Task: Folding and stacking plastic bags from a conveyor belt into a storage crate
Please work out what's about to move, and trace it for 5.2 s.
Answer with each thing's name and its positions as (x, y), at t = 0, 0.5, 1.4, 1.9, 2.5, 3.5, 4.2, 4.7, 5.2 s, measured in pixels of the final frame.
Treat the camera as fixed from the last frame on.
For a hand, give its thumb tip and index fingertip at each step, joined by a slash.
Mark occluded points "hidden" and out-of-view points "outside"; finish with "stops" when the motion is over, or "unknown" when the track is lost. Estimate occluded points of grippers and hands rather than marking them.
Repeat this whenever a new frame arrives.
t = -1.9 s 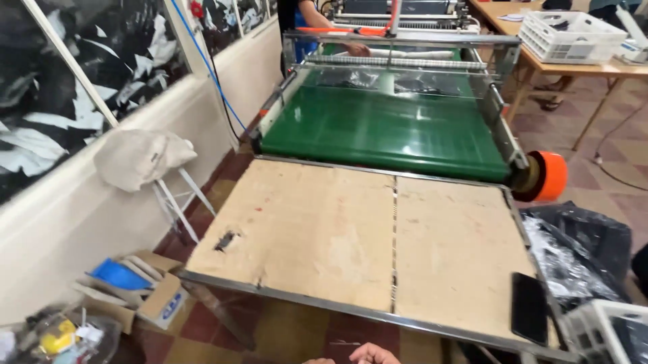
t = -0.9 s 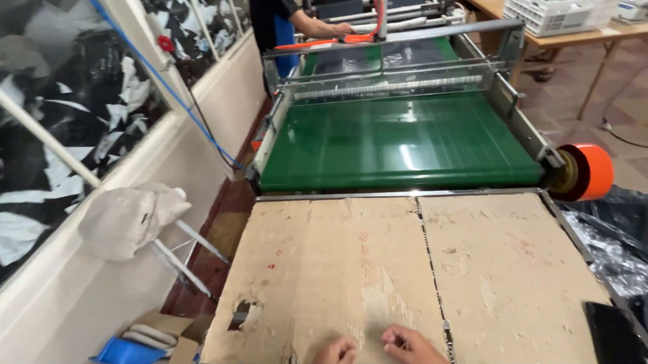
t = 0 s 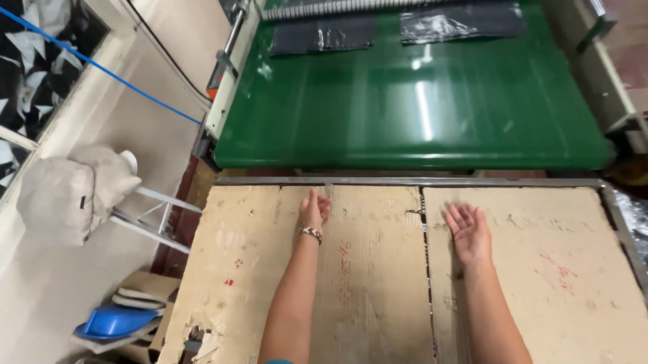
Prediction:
dark grey plastic bag: (322, 28) (322, 28) hidden outside outside (224, 302) (236, 284) (236, 326) (237, 357)
left hand: (313, 190)/(322, 199) (290, 173)/(307, 174) outside (183, 314)/(174, 298) outside (279, 307)/(274, 282) (284, 306)/(278, 284) (226, 261)/(260, 266) (212, 293)/(210, 281)
right hand: (480, 208)/(468, 205) (483, 175)/(464, 177) outside (340, 300)/(352, 292) outside/(363, 345) (324, 227)/(355, 216) (326, 225)/(348, 216) (307, 272)/(309, 265) (330, 363)/(321, 363)

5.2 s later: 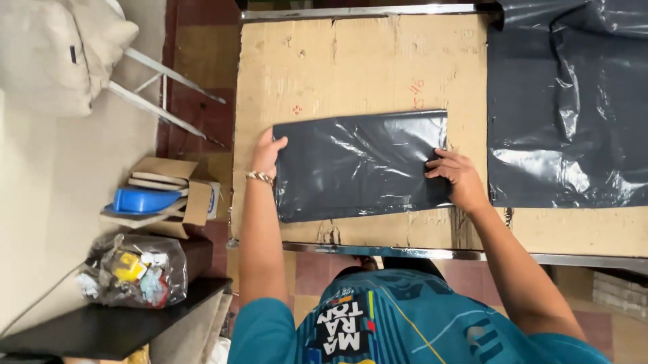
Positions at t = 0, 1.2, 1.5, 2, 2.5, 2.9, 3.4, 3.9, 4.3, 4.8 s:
dark grey plastic bag: (361, 167) (378, 198) (398, 182) (345, 180) stops
dark grey plastic bag: (569, 81) (569, 81) (569, 81) (569, 81) (608, 66) (628, 53) outside outside (527, 111) (550, 106)
left hand: (283, 137)/(277, 126) (356, 190)/(354, 206) (343, 166)/(338, 166) (326, 170)/(310, 156) (545, 170)/(558, 139) (555, 130)/(551, 125) (620, 190)/(641, 180) (609, 206)/(618, 195) (444, 140)/(427, 143) (437, 182)/(429, 183)
right hand: (436, 177)/(428, 177) (390, 252)/(379, 245) (432, 208)/(423, 216) (556, 187)/(561, 182) outside outside (624, 225)/(621, 200) outside (609, 103)/(606, 105) (633, 202)/outside

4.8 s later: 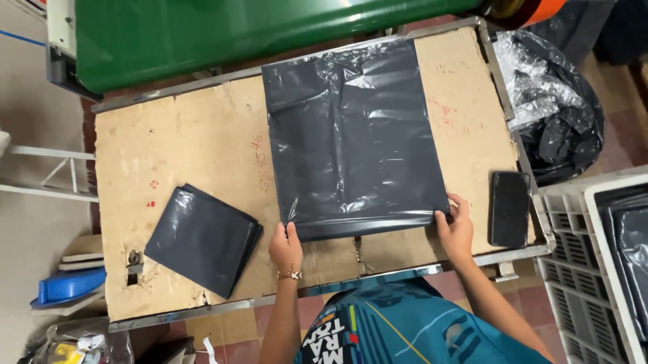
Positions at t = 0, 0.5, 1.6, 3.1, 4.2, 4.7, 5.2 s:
dark grey plastic bag: (204, 240) (204, 240) (204, 240) (204, 240) (204, 240) (211, 236) (227, 232)
dark grey plastic bag: (354, 142) (358, 144) (372, 176) (374, 222) (382, 216) (172, 253) (195, 244)
left hand: (289, 225)/(287, 226) (352, 170)/(352, 152) (281, 127)/(321, 132) (378, 243)/(374, 239) (351, 222)/(338, 222) (141, 235)/(125, 230) (181, 217)/(169, 206)
right hand: (439, 214)/(450, 196) (367, 177)/(365, 155) (422, 165)/(428, 155) (375, 275)/(367, 262) (407, 231)/(409, 217) (215, 260)/(219, 246) (222, 263)/(234, 256)

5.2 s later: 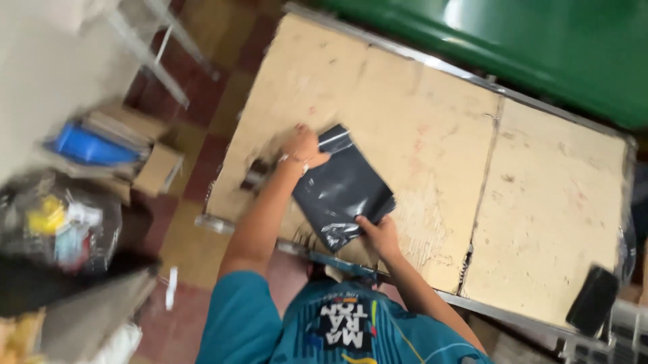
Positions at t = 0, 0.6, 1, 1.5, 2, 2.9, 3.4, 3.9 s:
dark grey plastic bag: (342, 190) (383, 225) outside outside outside outside hidden hidden
dark grey plastic bag: (342, 187) (415, 242) outside outside outside outside hidden hidden
left hand: (329, 154)/(314, 137) (417, 254)/(431, 238) outside outside outside outside outside outside
right hand: (356, 217)/(361, 217) (402, 269)/(396, 266) outside outside outside outside unknown

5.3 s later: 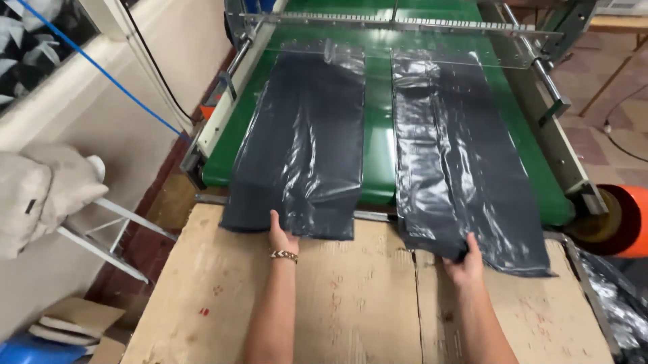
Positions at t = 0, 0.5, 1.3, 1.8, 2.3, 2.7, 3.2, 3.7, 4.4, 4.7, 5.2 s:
dark grey plastic bag: (304, 142) (243, 275) (248, 319) (261, 314) (266, 329) (276, 324) outside outside outside outside outside
dark grey plastic bag: (456, 157) (451, 320) stops
left hand: (270, 210)/(283, 212) outside (150, 338)/(135, 330) outside outside/(240, 349) (283, 346)/(279, 323) (180, 303)/(220, 311) (187, 343)/(177, 326) outside outside outside
right hand: (474, 233)/(459, 232) outside (332, 331)/(339, 321) outside (330, 303)/(360, 284) (329, 256)/(348, 247) outside outside outside/(328, 348) outside outside

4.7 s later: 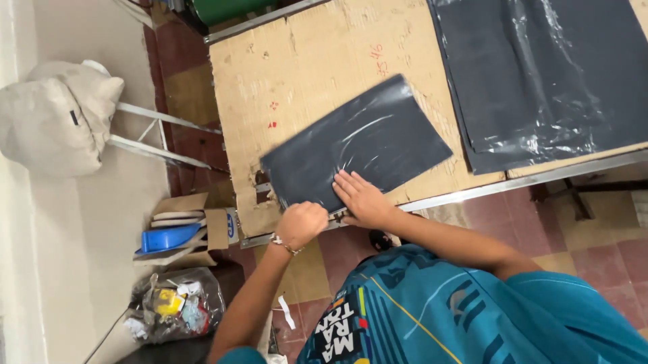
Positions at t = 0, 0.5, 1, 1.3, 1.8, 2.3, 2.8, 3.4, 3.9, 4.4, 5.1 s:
dark grey plastic bag: (354, 150) (373, 152) (344, 158) stops
dark grey plastic bag: (542, 56) (542, 56) (542, 56) (542, 56) (540, 33) (546, 32) (577, 3) outside (504, 53) (512, 40) (530, 88)
left hand: (330, 221)/(319, 222) (310, 155)/(317, 160) (308, 152)/(298, 149) (457, 127)/(453, 108) (505, 144)/(506, 109) (474, 146)/(495, 116) (492, 122)/(504, 117) outside (432, 31)/(416, 42) (451, 28)/(444, 19) (424, 54)/(445, 55)
right hand: (345, 225)/(333, 188) (407, 174)/(398, 176) (473, 159)/(466, 155) (614, 56)/(634, 38) (604, 50)/(647, 32) (632, 54)/(642, 33) outside outside outside outside (631, 65)/(646, 42)

